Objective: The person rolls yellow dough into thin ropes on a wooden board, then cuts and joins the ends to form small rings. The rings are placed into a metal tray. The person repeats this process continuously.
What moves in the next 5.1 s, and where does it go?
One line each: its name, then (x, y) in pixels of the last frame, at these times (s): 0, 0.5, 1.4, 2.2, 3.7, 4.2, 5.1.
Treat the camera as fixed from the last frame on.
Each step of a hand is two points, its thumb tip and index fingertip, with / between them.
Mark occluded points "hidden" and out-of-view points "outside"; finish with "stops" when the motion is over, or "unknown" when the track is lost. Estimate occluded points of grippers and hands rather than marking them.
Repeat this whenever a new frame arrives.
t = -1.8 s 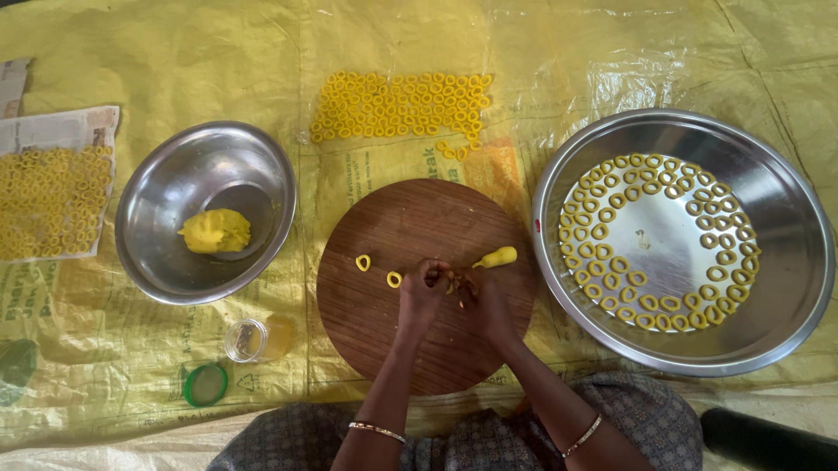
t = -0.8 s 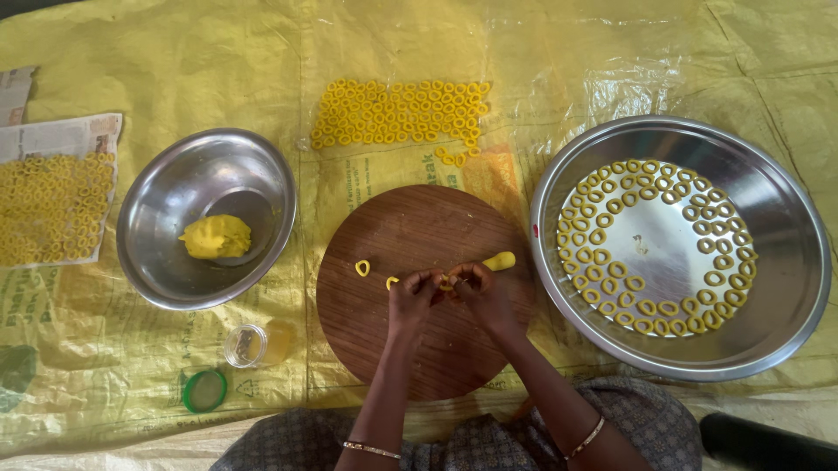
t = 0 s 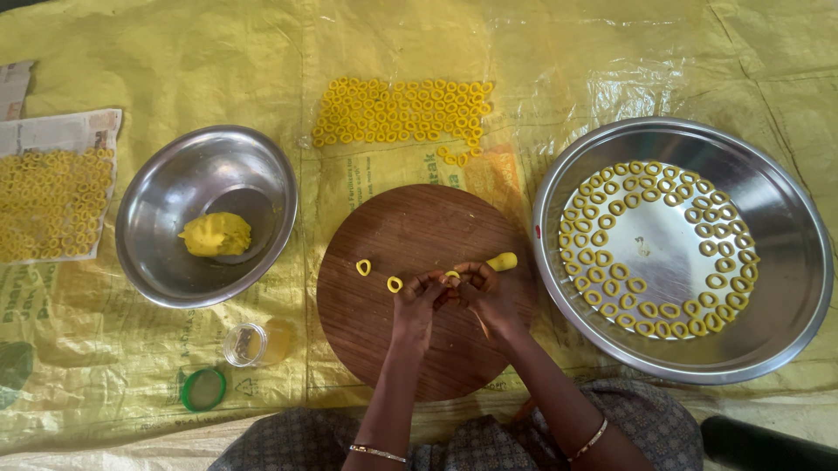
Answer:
small yellow dough ring: (452, 277) (450, 278) (448, 271) (398, 245) (391, 251) stops
tapered piece of yellow dough: (501, 263) (501, 263) (501, 263) (502, 271) (471, 280) (469, 287) (462, 303)
left hand: (443, 278)/(444, 274) (441, 276)/(441, 270) (437, 275)/(438, 269) (396, 245)/(390, 234) (437, 312)/(435, 294) (434, 311)/(429, 303) (420, 365)/(395, 315)
right hand: (454, 281)/(456, 271) (462, 275)/(455, 268) (465, 275)/(468, 257) (517, 255)/(515, 246) (508, 299)/(485, 262) (496, 293)/(478, 271) (455, 343)/(451, 300)

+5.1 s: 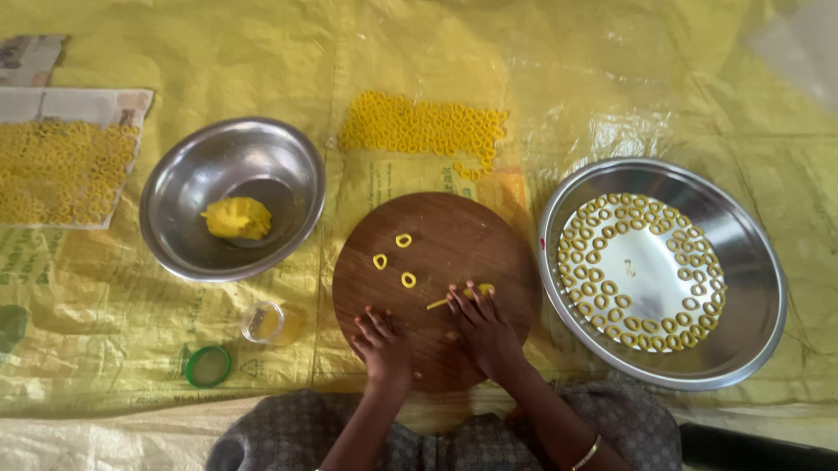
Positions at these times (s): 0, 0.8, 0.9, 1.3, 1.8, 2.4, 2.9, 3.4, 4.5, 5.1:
tapered piece of yellow dough: (471, 292) (474, 294) (463, 290) (478, 303) (487, 305) (487, 300) (483, 290) (477, 284) (481, 286) (488, 285)
left hand: (408, 361)/(387, 311) (416, 352)/(391, 317) (416, 353)/(390, 318) (416, 350)/(398, 319) (416, 346)/(390, 314) stops
right hand: (450, 336)/(451, 296) (449, 335)/(453, 296) (441, 312)/(447, 273) (456, 352)/(462, 308) (460, 359)/(470, 313) (460, 355)/(471, 305) (464, 332)/(470, 286) (452, 305)/(465, 261) (458, 309)/(472, 264) (465, 303)/(479, 257)

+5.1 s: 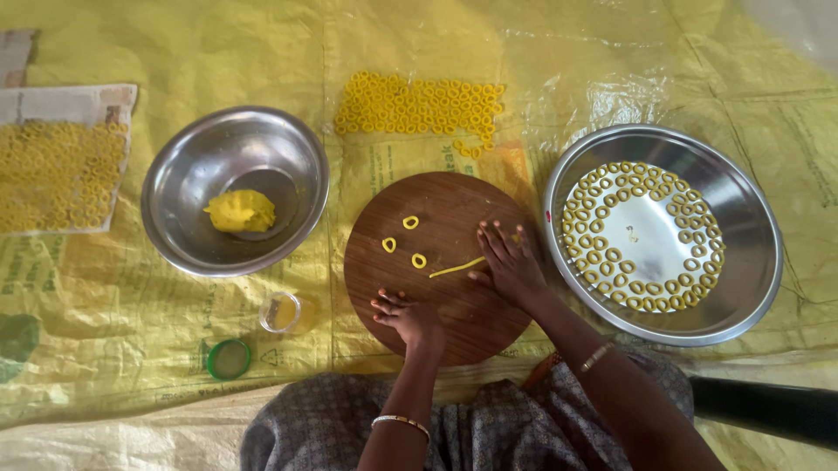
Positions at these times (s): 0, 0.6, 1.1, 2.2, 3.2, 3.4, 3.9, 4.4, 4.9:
tapered piece of yellow dough: (488, 256) (495, 257) (505, 261) (498, 251) (500, 255) (498, 251) (496, 253) (501, 257) (502, 256)
right hand: (468, 274)/(480, 230) (479, 281)/(490, 232) (490, 300)/(502, 249) (468, 296)/(468, 256) (478, 311)/(483, 266) (468, 294)/(472, 252) (469, 304)/(476, 257) (475, 306)/(482, 258) (482, 303)/(487, 256)

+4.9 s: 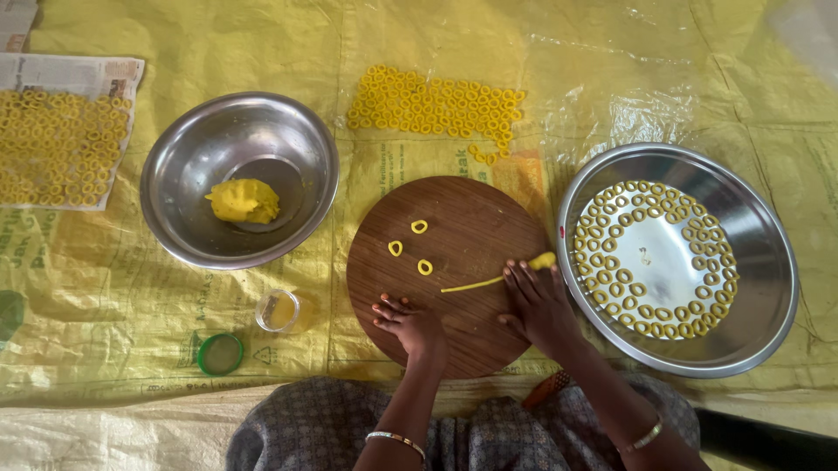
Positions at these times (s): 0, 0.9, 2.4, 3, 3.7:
tapered piece of yellow dough: (521, 270) (501, 268) (507, 257) (509, 255) (514, 252)
left hand: (425, 332)/(399, 296) (395, 323)/(384, 299) (460, 267)/(459, 267) (466, 263)/(463, 270) (469, 269)/(465, 269)
right hand: (497, 318)/(506, 270) (498, 256)/(490, 246) (473, 298)/(478, 274) (490, 278)/(480, 274) (477, 280)/(474, 275)

